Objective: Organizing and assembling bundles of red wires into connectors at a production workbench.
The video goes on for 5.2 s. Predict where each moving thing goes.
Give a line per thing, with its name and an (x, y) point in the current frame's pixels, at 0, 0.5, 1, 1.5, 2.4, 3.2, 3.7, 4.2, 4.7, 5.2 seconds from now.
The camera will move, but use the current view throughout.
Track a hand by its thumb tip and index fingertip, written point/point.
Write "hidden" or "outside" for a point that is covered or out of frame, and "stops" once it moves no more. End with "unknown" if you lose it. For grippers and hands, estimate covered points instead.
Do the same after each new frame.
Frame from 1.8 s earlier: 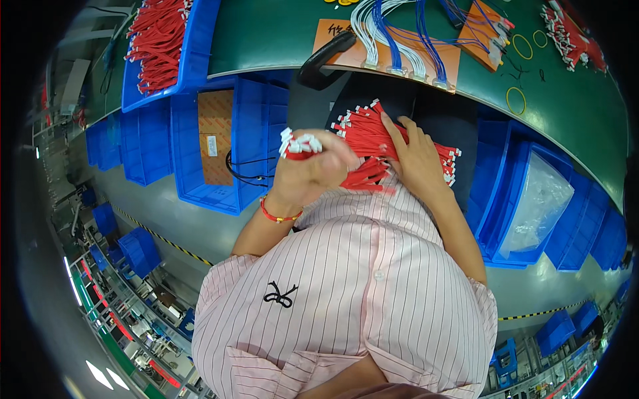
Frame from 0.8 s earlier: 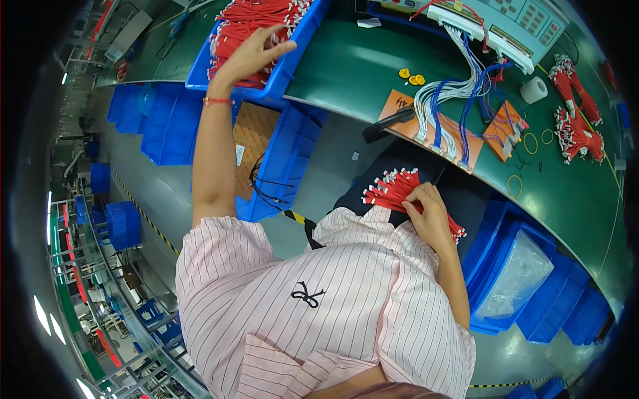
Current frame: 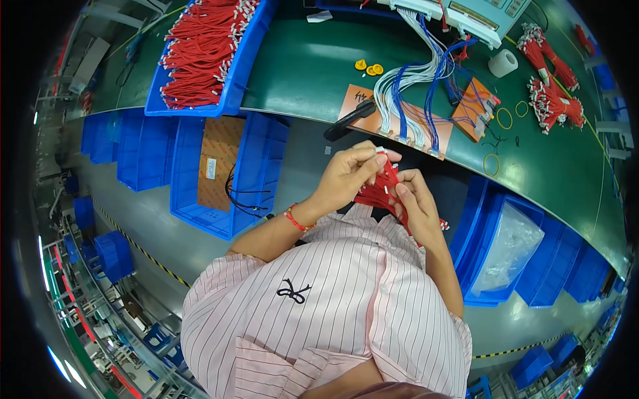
small bunch of red wires with white connectors: (389, 178) (392, 173) (402, 180) (402, 183) (390, 204) (393, 188) (386, 186) (398, 195) (394, 198) (397, 190)
left hand: (384, 161)/(397, 160) (365, 162)/(377, 146) (371, 164)/(388, 165) (361, 146)/(369, 154) (379, 141)/(386, 151) (396, 182)/(396, 191) (367, 146)/(376, 167) (371, 145)/(390, 154) (375, 146)/(386, 166) (379, 142)/(390, 160)
right hand: (396, 186)/(395, 184) (403, 182)/(393, 180) (423, 185)/(409, 183) (446, 197)/(438, 193) (425, 188)/(414, 184) (416, 170)/(407, 164) (423, 167)/(409, 169) (434, 165)/(421, 164) (437, 163)/(421, 160) (433, 172)/(419, 170)

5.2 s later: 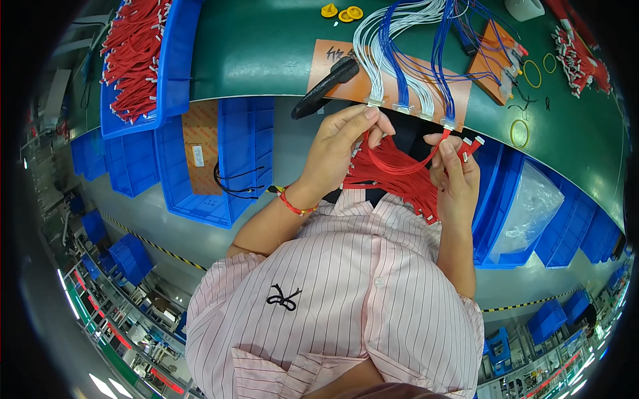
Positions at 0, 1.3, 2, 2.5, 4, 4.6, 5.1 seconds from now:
small bunch of red wires with white connectors: (401, 171) (406, 175) (415, 164) (402, 190) (393, 181) (396, 181) (395, 194)
left hand: (371, 111)/(389, 133) (421, 169)/(433, 145) (371, 114)/(389, 130) (369, 108)/(389, 127) (368, 116)/(385, 133) (372, 100)/(397, 131) (376, 135)/(392, 158)
right hand: (447, 143)/(429, 139) (406, 163)/(396, 154) (476, 167)/(460, 157) (457, 169)/(432, 164) (450, 136)/(432, 140) (471, 157)/(453, 156) (443, 158)/(429, 162)

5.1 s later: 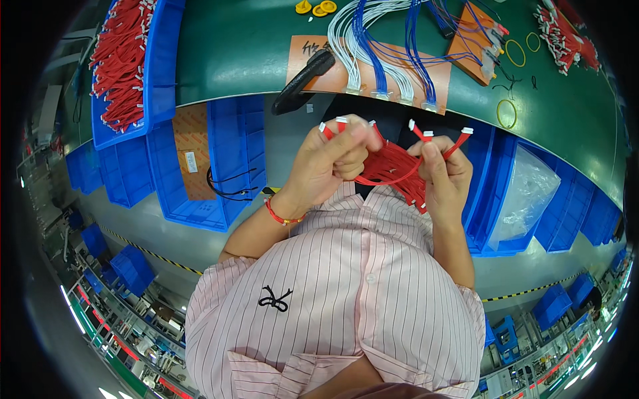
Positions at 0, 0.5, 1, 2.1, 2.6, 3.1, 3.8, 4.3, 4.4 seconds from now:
small bunch of red wires with white connectors: (381, 183) (377, 156) (372, 146) (383, 164) (383, 164) (385, 165) (373, 165) (367, 146) (383, 151)
left hand: (357, 124)/(375, 146) (362, 123)/(376, 109) (358, 120)/(377, 111) (345, 96)/(369, 102) (343, 101)/(366, 109) (339, 96)/(366, 106) (355, 110)/(379, 125) (338, 109)/(352, 123) (343, 105)/(354, 117)
right hand: (428, 143)/(415, 148) (403, 161)/(391, 152) (400, 156)/(398, 134) (430, 119)/(418, 121) (434, 118)/(420, 119) (437, 120)/(421, 117) (402, 149)/(395, 146) (421, 161)/(413, 149) (447, 157)/(437, 145)

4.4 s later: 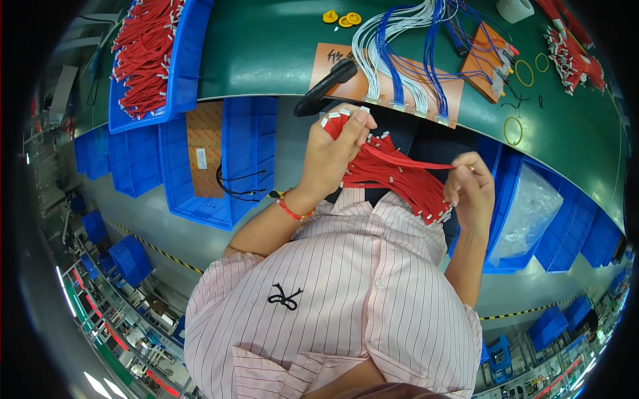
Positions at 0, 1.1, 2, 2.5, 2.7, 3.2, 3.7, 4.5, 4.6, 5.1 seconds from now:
small bunch of red wires with white connectors: (394, 160) (393, 175) (395, 179) (367, 161) (365, 159) (343, 166) (228, 170) (366, 153) (373, 148) (398, 156)
left hand: (360, 113)/(370, 125) (357, 103)/(380, 108) (344, 111)/(375, 121) (341, 100)/(365, 109) (342, 97)/(366, 108) (325, 108)/(325, 139) (201, 152)/(218, 152) (368, 139)/(390, 138) (362, 130)/(384, 134) (368, 109)/(377, 122)
right hand: (454, 169)/(446, 158) (442, 130)/(430, 128) (443, 133)/(428, 131) (429, 127)/(413, 126) (424, 138)/(402, 137) (401, 160)/(383, 166) (364, 177)/(367, 175) (386, 156)/(379, 144) (405, 162)/(391, 150) (472, 172)/(461, 151)

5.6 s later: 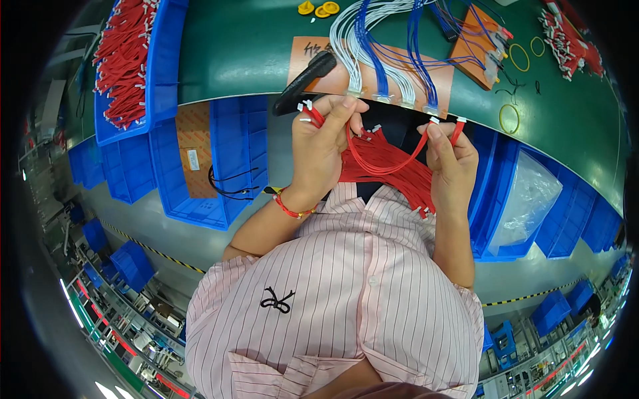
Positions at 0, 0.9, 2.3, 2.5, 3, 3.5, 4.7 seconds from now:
small bunch of red wires with white connectors: (381, 172) (383, 170) (386, 153) (380, 161) (385, 166) (384, 171) (378, 166)
left hand: (347, 100)/(364, 106) (342, 110)/(362, 117) (355, 108)/(368, 120) (356, 103)/(371, 115) (343, 98)/(365, 107) (324, 111)/(345, 111) (357, 102)/(380, 124)
right hand: (433, 128)/(423, 129) (438, 120)/(420, 118) (462, 165)/(449, 157) (435, 150)/(421, 144) (432, 122)/(414, 120) (440, 119)/(415, 115) (427, 135)/(402, 136)

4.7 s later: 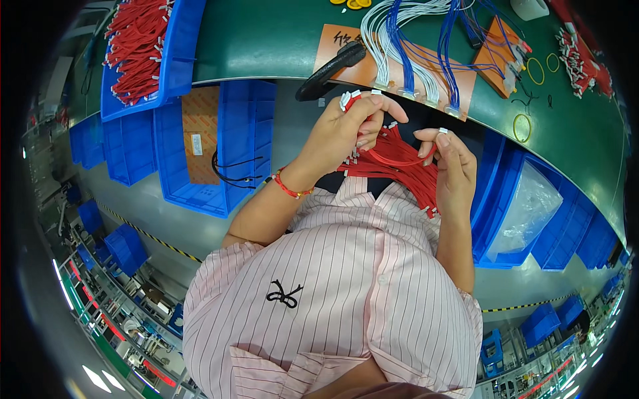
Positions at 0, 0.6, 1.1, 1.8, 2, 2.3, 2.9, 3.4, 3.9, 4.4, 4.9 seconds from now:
small bunch of red wires with white connectors: (393, 162) (386, 164) (385, 162) (399, 166) (399, 167) (401, 162) (392, 163) (386, 157) (404, 151) (399, 160) (399, 167)
left hand: (378, 96)/(398, 121) (379, 95)/(399, 113) (374, 95)/(390, 116) (343, 99)/(363, 104) (332, 102)/(349, 104) (370, 93)/(392, 104) (383, 138)/(386, 177) (384, 131)/(395, 138) (374, 97)/(385, 114) (364, 93)/(383, 101) (347, 109)/(365, 111)
right hand: (443, 135)/(418, 134) (432, 139)/(408, 140) (431, 137)/(408, 140) (454, 122)/(426, 121) (458, 122)/(428, 117) (422, 140)/(417, 130) (411, 135)/(407, 132) (405, 146)/(390, 142) (466, 166)/(459, 155) (447, 125)/(433, 121) (453, 121)/(433, 119)

